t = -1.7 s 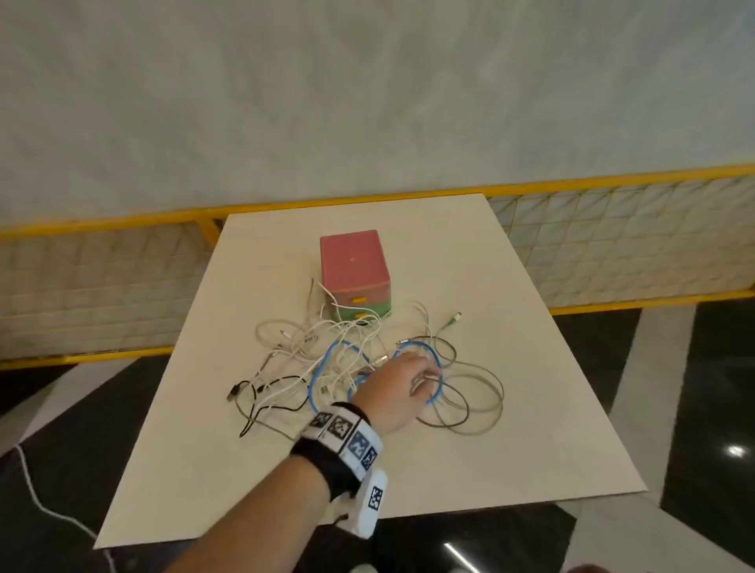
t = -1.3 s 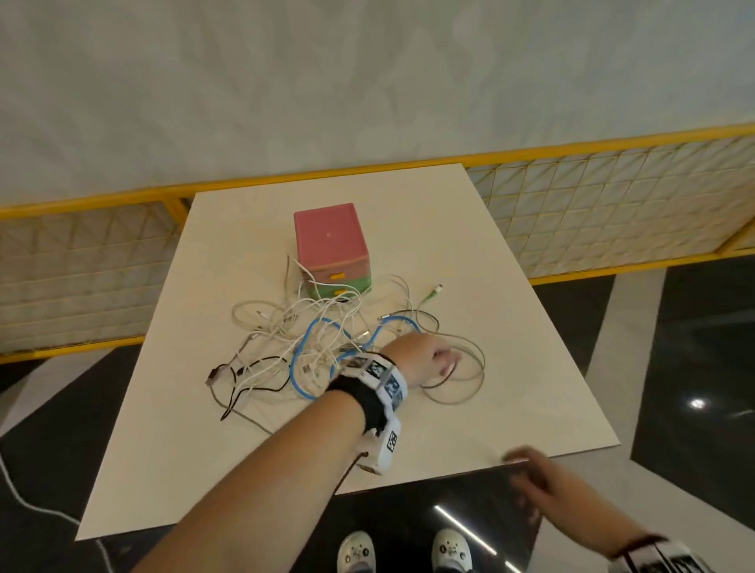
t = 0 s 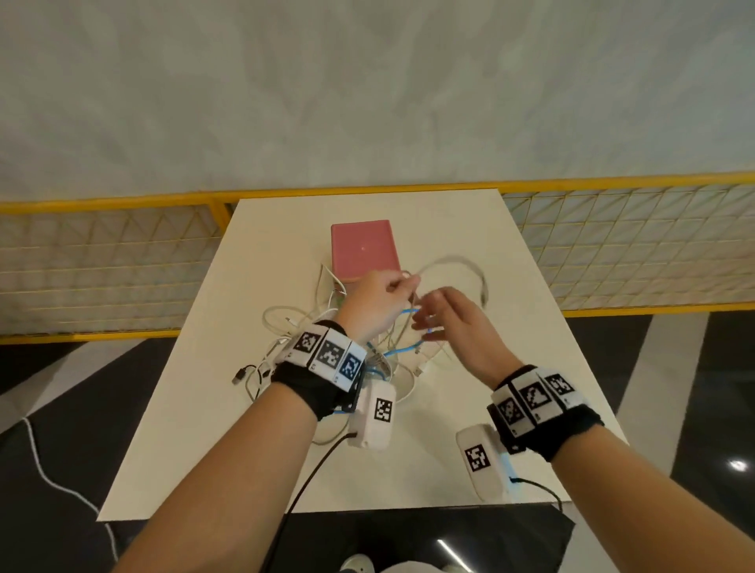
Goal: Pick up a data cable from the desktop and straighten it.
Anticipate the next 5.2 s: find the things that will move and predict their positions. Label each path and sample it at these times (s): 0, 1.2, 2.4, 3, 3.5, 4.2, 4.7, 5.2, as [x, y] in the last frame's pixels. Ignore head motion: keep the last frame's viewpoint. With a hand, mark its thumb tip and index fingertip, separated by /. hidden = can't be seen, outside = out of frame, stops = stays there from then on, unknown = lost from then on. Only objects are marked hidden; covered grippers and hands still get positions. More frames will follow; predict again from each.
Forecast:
grey braided data cable: [458, 260] hidden [427, 357] [364, 355] [350, 350] [384, 237] [397, 436] [396, 381]
left hand: [416, 271]/[412, 299] [414, 305]/[420, 301] [409, 276]/[406, 308] [387, 270]/[384, 299] [380, 262]/[377, 284] [322, 188]/[324, 211] [377, 243]/[397, 281] [347, 203]/[374, 240]
right hand: [432, 294]/[420, 304] [416, 276]/[397, 292] [406, 269]/[404, 289] [378, 281]/[372, 294] [378, 273]/[375, 294] [419, 262]/[410, 285] [401, 423]/[412, 438] [401, 381]/[394, 406]

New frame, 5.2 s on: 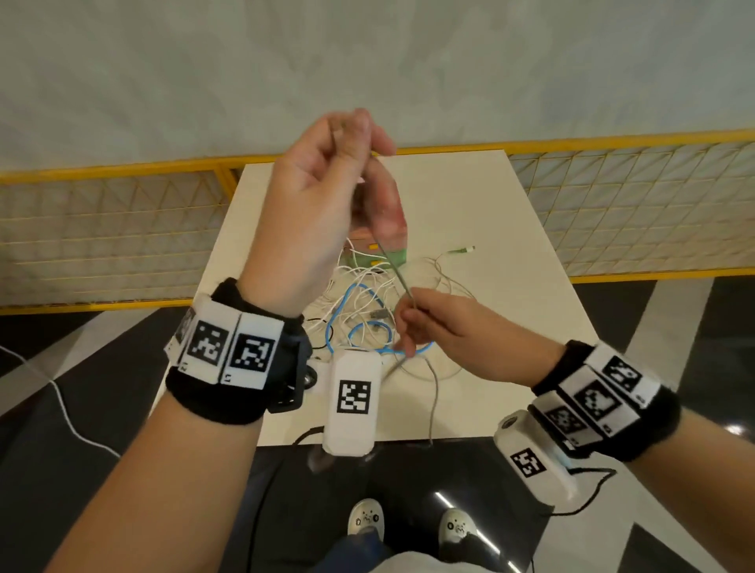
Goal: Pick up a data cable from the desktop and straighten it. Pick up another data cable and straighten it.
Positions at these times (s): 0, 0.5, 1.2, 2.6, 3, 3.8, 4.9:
grey braided data cable: [407, 293] [366, 328] [333, 377] [369, 351] [366, 303] [346, 413] [360, 406]
white data cable: hidden hidden [381, 349] [392, 288] [386, 280] [400, 206] [392, 211]
left hand: [363, 127]/[388, 161] [329, 174]/[350, 193] [351, 277]/[359, 310] [384, 254]/[397, 265] [346, 195]/[364, 208] [389, 205]/[390, 240] [391, 200]/[388, 197]
right hand: [410, 309]/[404, 332] [396, 365]/[383, 376] [396, 367]/[378, 359] [396, 304]/[392, 307] [405, 304]/[405, 322] [398, 207]/[399, 214] [395, 216]/[392, 231]

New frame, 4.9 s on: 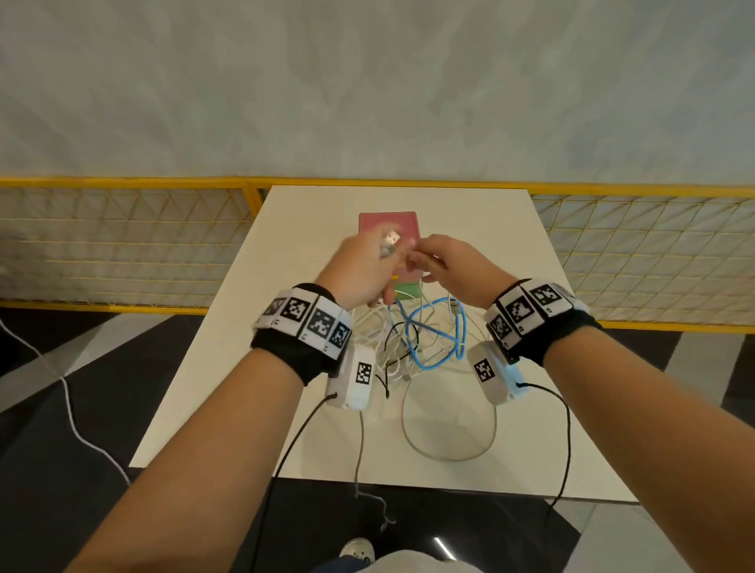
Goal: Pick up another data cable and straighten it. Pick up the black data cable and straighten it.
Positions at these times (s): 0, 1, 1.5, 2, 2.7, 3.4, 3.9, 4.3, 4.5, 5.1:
grey braided data cable: [360, 449] [350, 438] [354, 448] [379, 357] [436, 449] [309, 390] [284, 406] [333, 396] [350, 380] [361, 324]
white data cable: [410, 248] [426, 211] [420, 255] [390, 377] [426, 434] [314, 393] [278, 294] [332, 302] [339, 307] [365, 327]
black data cable: [399, 354] [399, 354] [399, 354] [399, 354] [399, 354] [399, 354] [364, 345] [344, 331] [356, 326] [366, 288]
left hand: [410, 238]/[407, 234] [406, 200]/[399, 217] [427, 236]/[418, 219] [420, 217]/[421, 257] [422, 238]/[440, 236] [335, 262]/[330, 295] [298, 288]/[297, 320] [344, 295]/[363, 318] [375, 275]/[388, 294] [352, 206]/[362, 214]
right hand: [413, 254]/[409, 267] [440, 222]/[434, 236] [425, 254]/[420, 254] [409, 334]/[398, 327] [398, 300]/[396, 333] [387, 391]/[359, 385] [373, 369]/[363, 363] [374, 319]/[370, 308] [382, 313]/[379, 308] [391, 299]/[397, 324]

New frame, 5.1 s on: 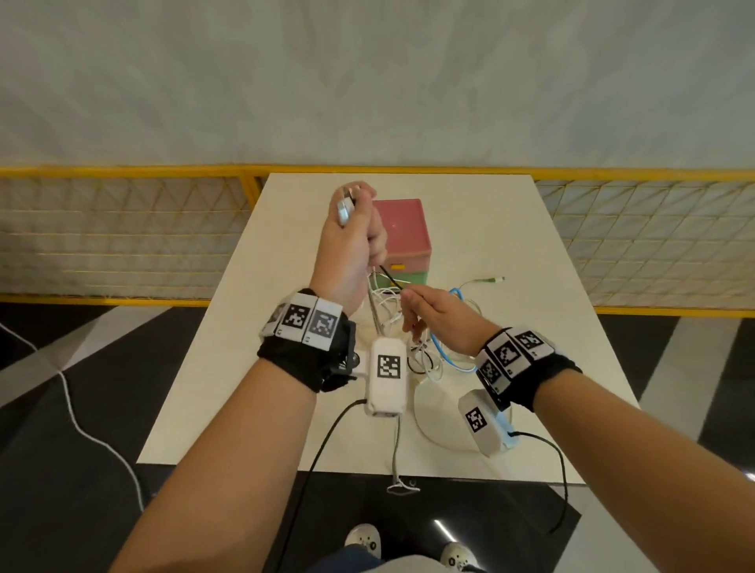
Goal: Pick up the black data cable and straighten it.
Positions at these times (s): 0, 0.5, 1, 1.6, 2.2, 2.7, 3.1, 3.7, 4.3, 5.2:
grey braided data cable: [375, 317] [359, 305] [349, 438] [347, 457] [386, 366] [443, 433] [446, 429] [438, 447] [427, 408] [371, 333]
white data cable: [380, 319] [362, 309] [346, 459] [345, 472] [395, 366] [464, 433] [459, 443] [454, 443] [432, 442] [402, 446]
black data cable: [394, 281] [400, 270] [412, 231] [425, 256] [419, 324] [413, 422] [411, 420] [421, 427] [415, 407] [385, 332]
left hand: [365, 193]/[375, 202] [369, 161]/[400, 193] [367, 190]/[368, 223] [407, 218]/[396, 236] [437, 234]/[414, 297] [407, 255]/[432, 288] [414, 252]/[440, 284] [399, 239]/[427, 228] [399, 223]/[416, 201] [363, 180]/[378, 214]
right hand: [403, 290]/[410, 315] [422, 277]/[412, 292] [439, 260]/[429, 276] [432, 268]/[423, 282] [396, 314]/[383, 307] [394, 301]/[395, 332] [403, 297]/[397, 330] [403, 303]/[401, 334] [395, 288]/[391, 323] [376, 371]/[366, 339]

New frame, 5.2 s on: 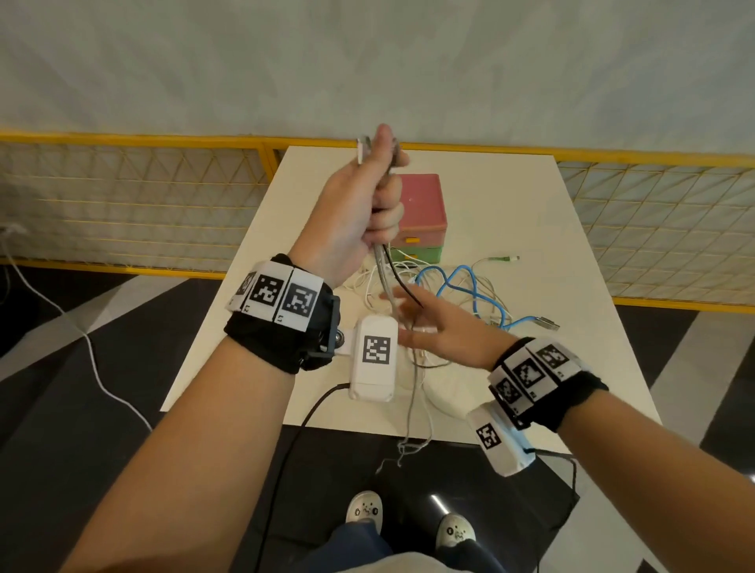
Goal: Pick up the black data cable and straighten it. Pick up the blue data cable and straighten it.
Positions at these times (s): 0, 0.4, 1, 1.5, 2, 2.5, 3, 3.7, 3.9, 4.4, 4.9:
grey braided data cable: [387, 289] [374, 261] [367, 299] [385, 408] [392, 392] [418, 385] [420, 390] [420, 385] [411, 380] stops
white data cable: [412, 396] [409, 392] [375, 420] [380, 420] [394, 407] [416, 405] [422, 404] [424, 397] [420, 391] stops
black data cable: [401, 284] [382, 264] [377, 299] [405, 304] [395, 269] [426, 256] [433, 267] [427, 241] [417, 234] [421, 260] [419, 261]
blue data cable: [468, 292] [468, 292] [452, 301] [460, 285] [502, 225] [465, 255] [477, 290] [454, 266] [448, 282] [460, 307] [462, 292]
left hand: [386, 137]/[399, 172] [364, 121]/[357, 155] [392, 179]/[390, 220] [459, 221]/[459, 219] [405, 152]/[407, 156] [431, 157]/[438, 172] [472, 174]/[483, 179] [436, 145]/[451, 150] [409, 123]/[409, 100] [473, 160]/[423, 110] [429, 109]/[444, 126]
right hand: [389, 331]/[380, 301] [375, 283]/[371, 298] [474, 299]/[472, 269] [462, 239]/[452, 237] [506, 238]/[498, 246] [467, 255]/[466, 261] [451, 218]/[447, 214] [443, 254]/[438, 264] [448, 287]/[445, 298] [438, 222]/[462, 221] [433, 234]/[434, 254]

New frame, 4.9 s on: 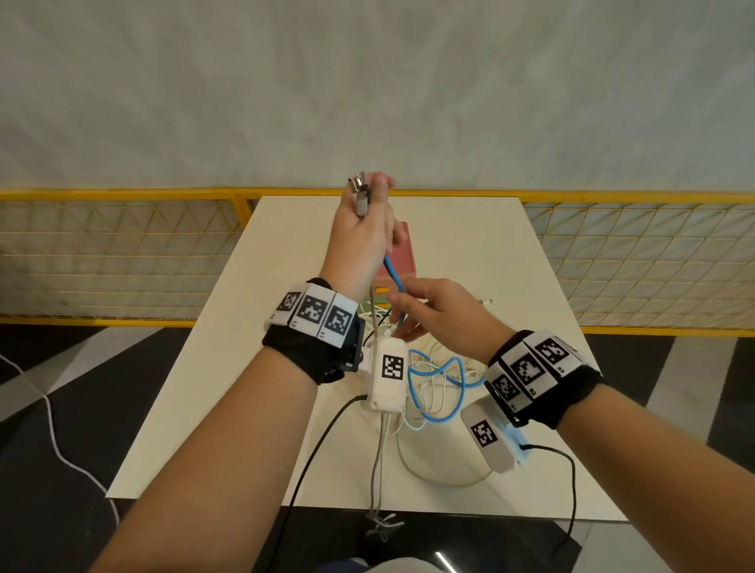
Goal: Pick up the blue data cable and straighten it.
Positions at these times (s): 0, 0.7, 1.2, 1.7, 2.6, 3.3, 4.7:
grey braided data cable: [376, 461] [353, 492] [336, 495] [334, 491] [333, 495] [352, 485] [526, 512]
white data cable: [381, 475] [356, 508] [332, 514] [344, 507] [337, 512] [356, 503] [523, 546]
black data cable: [377, 325] [334, 348] hidden hidden hidden hidden outside
blue data cable: [425, 354] [490, 317] [440, 325] [393, 234] [410, 277] [430, 276] [513, 503]
left hand: [377, 176]/[394, 191] [403, 228]/[395, 263] [420, 255]/[416, 266] [333, 203]/[317, 181] [413, 202]/[420, 226] [382, 176]/[371, 196] [441, 163]/[455, 229]
right hand: [392, 295]/[395, 314] [439, 248]/[438, 260] [417, 264]/[420, 285] [428, 266]/[427, 288] [424, 234]/[418, 240] [440, 237]/[433, 244] [445, 322]/[434, 356]

